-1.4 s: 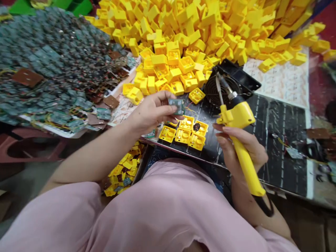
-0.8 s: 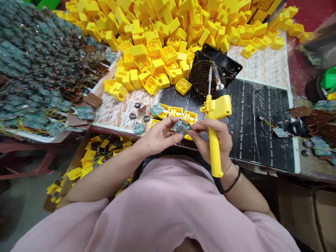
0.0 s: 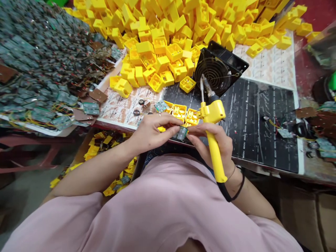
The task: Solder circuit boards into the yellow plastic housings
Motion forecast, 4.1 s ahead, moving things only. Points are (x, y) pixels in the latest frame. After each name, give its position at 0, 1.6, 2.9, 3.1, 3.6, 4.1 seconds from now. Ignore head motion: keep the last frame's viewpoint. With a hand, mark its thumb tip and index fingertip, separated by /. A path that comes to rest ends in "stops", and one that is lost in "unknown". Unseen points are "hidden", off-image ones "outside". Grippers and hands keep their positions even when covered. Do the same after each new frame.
yellow soldering gun: (212, 130) (267, 127) (218, 147) (228, 143) stops
left hand: (179, 127)/(184, 126) (166, 121)/(165, 125) (168, 120)/(165, 123) (167, 120)/(164, 123) (168, 120)/(165, 121) (170, 118)/(171, 125)
right hand: (186, 139)/(194, 129) (254, 131)/(261, 116) (200, 138)/(207, 145) (208, 137)/(215, 141) (213, 136)/(220, 119) (214, 137)/(218, 125)

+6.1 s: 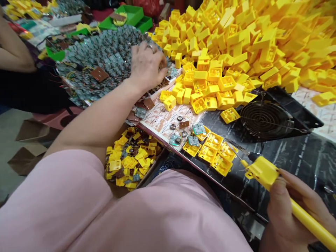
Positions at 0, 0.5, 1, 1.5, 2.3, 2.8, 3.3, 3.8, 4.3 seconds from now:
yellow soldering gun: hidden (289, 194) (299, 199) (315, 207) (273, 203) outside (295, 217) (287, 212) hidden
small wired circuit board: hidden (175, 44) (233, 136) (284, 196) (267, 197) hidden hidden hidden hidden
left hand: (175, 71)/(166, 64) (184, 36)/(171, 45) (229, 131)/(233, 126) (236, 164)/(241, 152) (270, 170)/(250, 168) (217, 137)/(215, 137) (219, 140)/(215, 141) stops

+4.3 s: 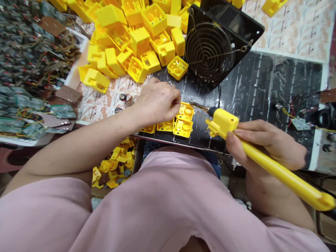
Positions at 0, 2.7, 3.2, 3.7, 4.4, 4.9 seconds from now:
yellow soldering gun: hidden hidden (228, 135) (227, 129) (240, 155) (270, 160)
small wired circuit board: hidden (72, 9) (113, 100) (190, 126) hidden hidden
left hand: (175, 103)/(173, 106) (86, 1)/(72, 14) (134, 85)/(127, 91) (161, 125)/(164, 100) (187, 128)/(183, 128) (169, 120)/(170, 121)

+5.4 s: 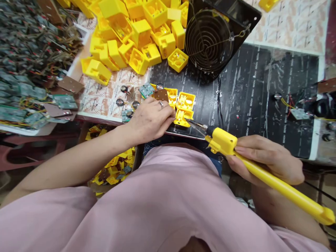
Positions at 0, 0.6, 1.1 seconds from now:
yellow soldering gun: (244, 161) (233, 161) (250, 155)
right hand: (220, 150)/(229, 152) (212, 152)/(219, 155) (224, 149)/(234, 136)

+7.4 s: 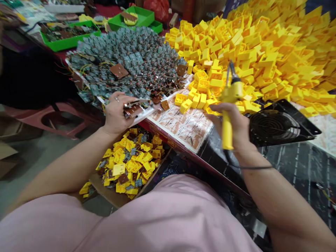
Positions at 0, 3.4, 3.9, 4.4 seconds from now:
yellow soldering gun: hidden (239, 157) (261, 177) (298, 208)
left hand: (140, 107)/(138, 102) (206, 144)/(202, 149) (211, 150)/(207, 153) (209, 152)/(205, 155)

